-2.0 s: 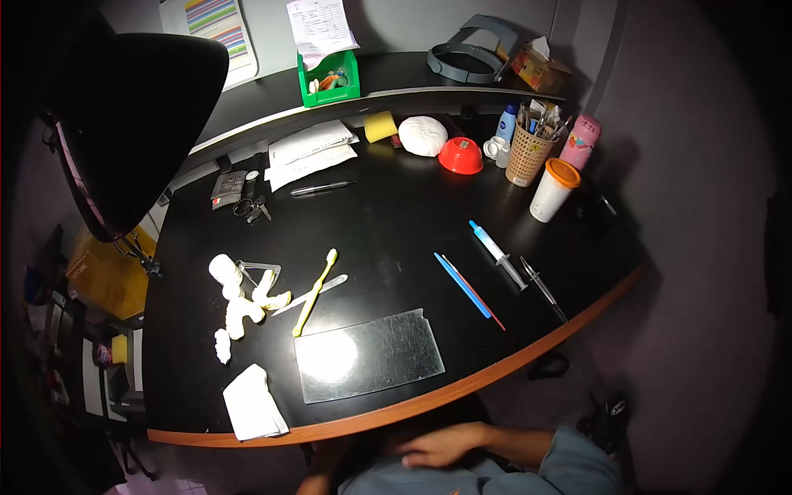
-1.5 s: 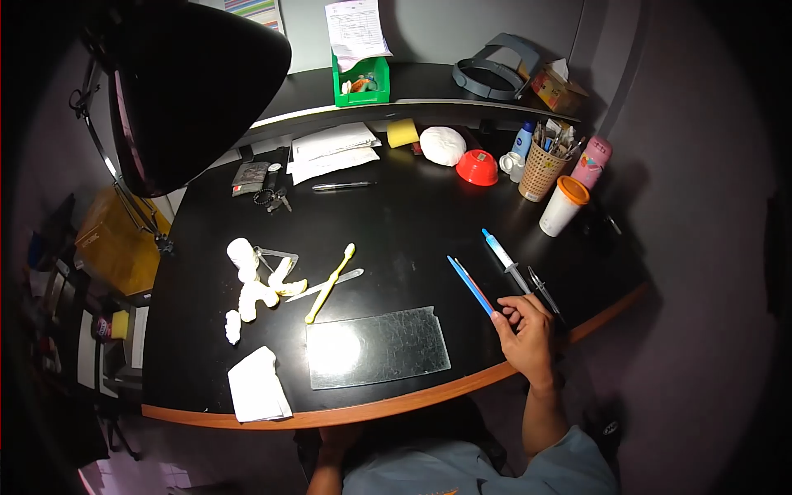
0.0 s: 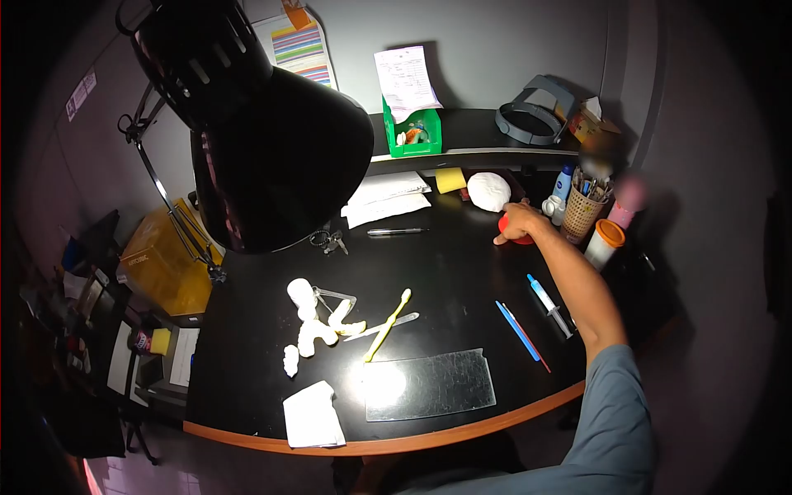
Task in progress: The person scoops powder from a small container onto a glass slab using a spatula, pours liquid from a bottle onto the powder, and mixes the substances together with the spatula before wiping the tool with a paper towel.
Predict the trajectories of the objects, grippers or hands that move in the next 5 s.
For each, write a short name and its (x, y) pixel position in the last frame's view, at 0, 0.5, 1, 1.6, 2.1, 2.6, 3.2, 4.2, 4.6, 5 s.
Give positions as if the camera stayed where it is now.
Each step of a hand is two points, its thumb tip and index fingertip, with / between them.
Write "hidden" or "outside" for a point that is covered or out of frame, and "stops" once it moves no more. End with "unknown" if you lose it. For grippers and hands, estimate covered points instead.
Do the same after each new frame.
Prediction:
red plastic bowl: (511, 230) (511, 220) (497, 253) stops
thin red-handled brush: (528, 340) (528, 340) (528, 340) (528, 340) (531, 333) (511, 240) stops
blue plastic spatula: (519, 332) (519, 332) (519, 332) (519, 332) (519, 332) (519, 332) (519, 332) (426, 416) (361, 436) (380, 430)
folded white paper towel: (313, 417) (313, 417) (313, 417) (313, 417) (313, 417) (313, 417) (313, 417) (315, 420) (342, 439) (334, 440)
left hand: (406, 438)/(396, 429) (406, 439)/(397, 433) (406, 435)/(396, 437) (406, 441)/(397, 438) (410, 440)/(403, 434) (406, 436)/(397, 438) (406, 441)/(397, 438) (311, 414)/(304, 399) (337, 433)/(336, 423) (324, 431)/(318, 426)
right hand: (496, 245)/(505, 211) (496, 221)/(504, 192) (484, 263)/(492, 225) (522, 331)/(529, 329) (544, 340)/(546, 336) (517, 242)/(524, 245) (515, 246)/(522, 246) (451, 414)/(454, 413) (375, 443)/(371, 434) (405, 437)/(400, 429)

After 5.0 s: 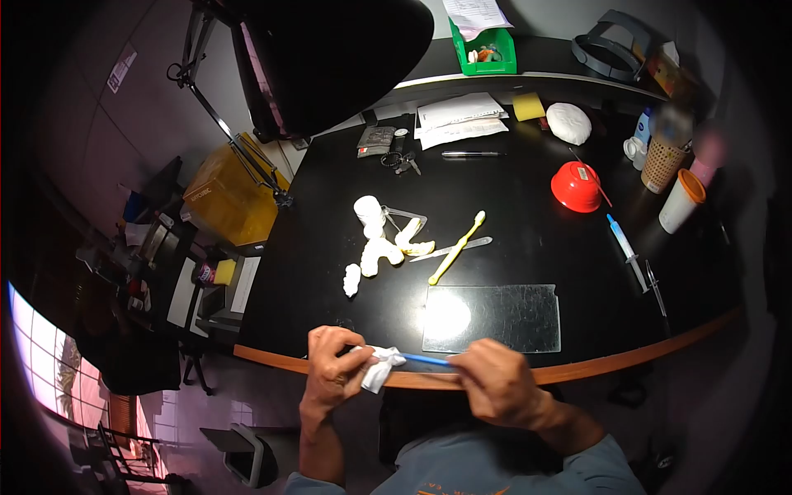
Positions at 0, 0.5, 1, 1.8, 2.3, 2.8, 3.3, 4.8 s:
blue plastic spatula: (433, 361) (522, 325) (530, 325) (526, 335) (537, 328) (539, 352) (536, 328) (486, 312)
folded white paper towel: (380, 366) (351, 337) stops
small white flip-top powder jar: (368, 210) (368, 210) (368, 210) (368, 210) (368, 210) (366, 208) (327, 250) (453, 365)
left hand: (375, 358)/(369, 353) (354, 260)/(351, 228) (383, 218)/(378, 192) (474, 330)/(480, 318) (450, 283)/(445, 292) (373, 218)/(368, 203) (325, 253)/(330, 235) (481, 373)/(447, 341)
right hand: (458, 374)/(454, 364) (534, 333)/(530, 324) (540, 332)/(533, 324) (550, 335)/(537, 332) (556, 331)/(544, 327) (536, 354)/(535, 350) (524, 347)/(522, 335) (467, 336)/(467, 322)

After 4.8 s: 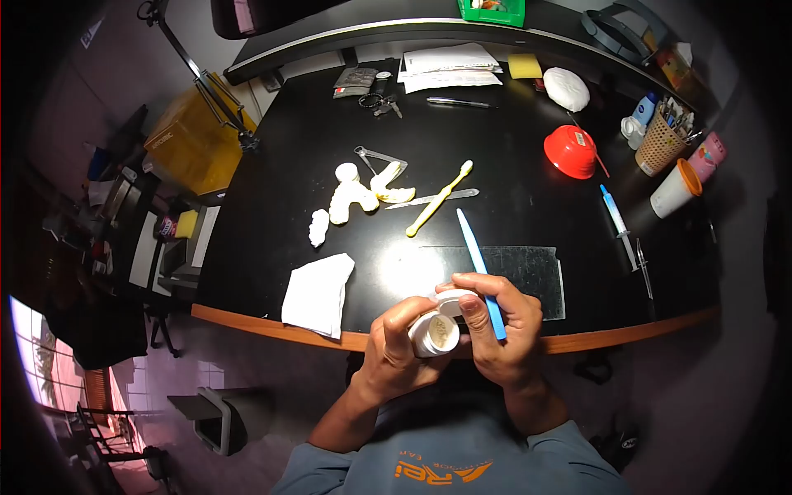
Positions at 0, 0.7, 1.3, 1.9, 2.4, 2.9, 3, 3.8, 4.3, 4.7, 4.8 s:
blue plastic spatula: (481, 272) (528, 299) (491, 321) (495, 316) (505, 310) (515, 309) (521, 306) (513, 328) (517, 325) (510, 334) (512, 333)
small white flip-top powder jar: (436, 332) (422, 312) (428, 316) (426, 313) (427, 311) (424, 309) (415, 304) stops
left hand: (464, 341)/(430, 304) (440, 328)/(396, 304) (448, 333)/(407, 306) (449, 329)/(409, 303) (452, 327)/(413, 296) (446, 322)/(409, 291) (437, 319)/(396, 287) (432, 318)/(387, 280) stops
right hand: (456, 299)/(454, 282) (553, 345)/(529, 302) (513, 308)/(489, 320) (528, 300)/(500, 315) (542, 290)/(512, 308) (556, 286)/(524, 308) (565, 285)/(531, 306) (512, 325)/(505, 328) (525, 321)/(512, 325) (511, 330)/(502, 329) (514, 330)/(503, 327)

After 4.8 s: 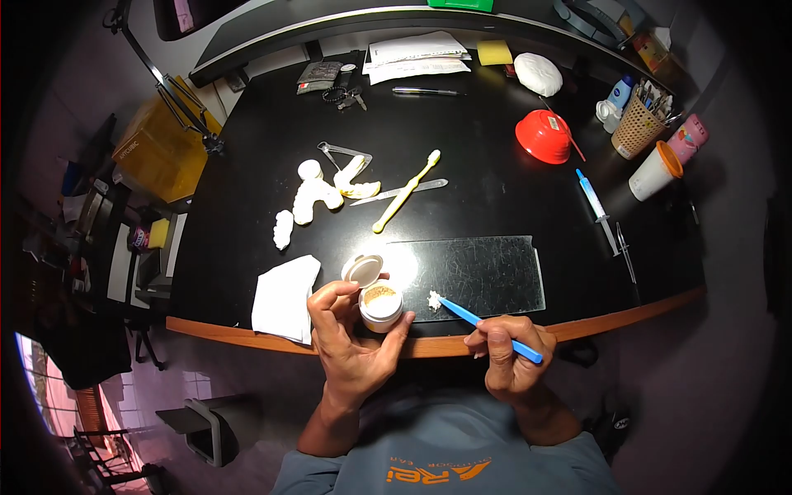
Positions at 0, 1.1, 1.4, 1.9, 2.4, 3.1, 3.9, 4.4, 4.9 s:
blue plastic spatula: (489, 329) (491, 326) (500, 320) (497, 304) (491, 308) stops
right hand: (491, 327)/(480, 324) (497, 329)/(485, 317) (514, 325)/(497, 311) (512, 310)/(502, 297) (503, 312)/(492, 300) (500, 320)/(494, 306) stops

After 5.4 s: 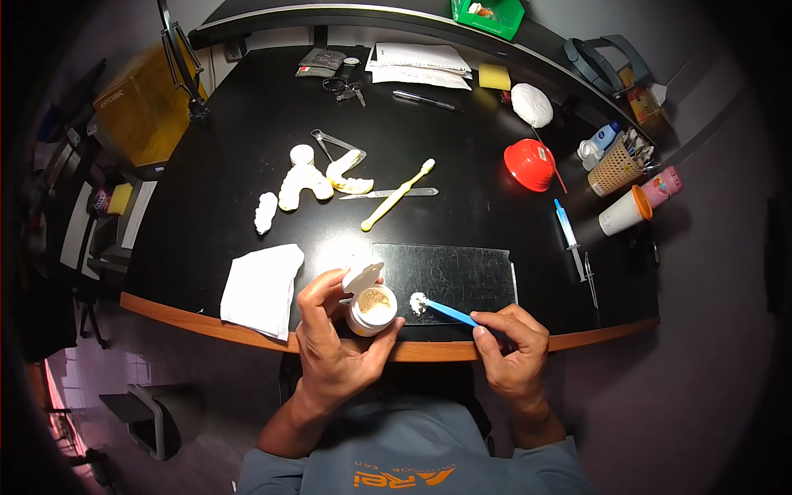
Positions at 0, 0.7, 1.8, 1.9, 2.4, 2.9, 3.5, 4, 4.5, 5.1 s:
left hand: (394, 321)/(345, 270) (398, 319)/(363, 268) (395, 321)/(357, 269) (395, 319)/(356, 269) (395, 321)/(357, 269) (395, 321)/(359, 270) stops

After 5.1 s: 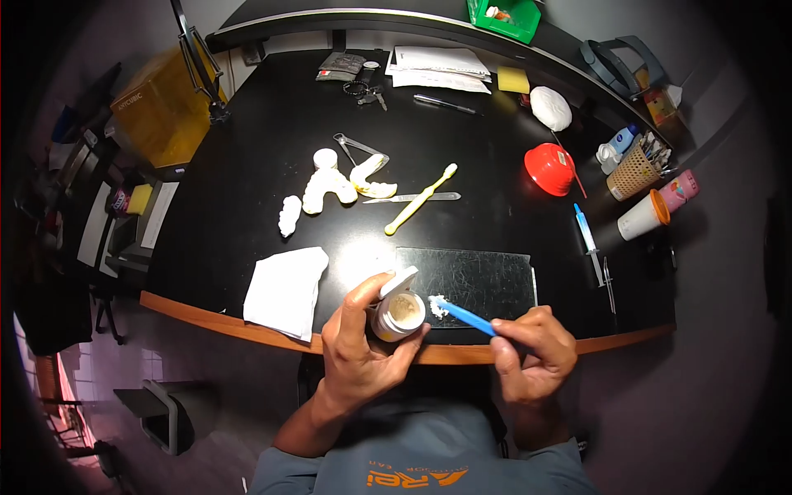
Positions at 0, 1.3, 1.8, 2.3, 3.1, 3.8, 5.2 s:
blue plastic spatula: (485, 327) (510, 322) (516, 326) (512, 325) (490, 322) (507, 304) hidden
small white flip-top powder jar: (398, 314) (335, 377) (184, 244) (238, 171) (249, 174) stops
left hand: (423, 326)/(389, 273) (360, 381)/(347, 340) (150, 218)/(178, 193) (244, 170)/(232, 149) (362, 355)/(356, 337) (402, 341)/(399, 327) unknown
right hand: (494, 341)/(493, 324) (514, 331)/(517, 320) (518, 334)/(519, 322) (513, 333)/(516, 320) (500, 333)/(500, 323) (541, 299)/(540, 282) unknown

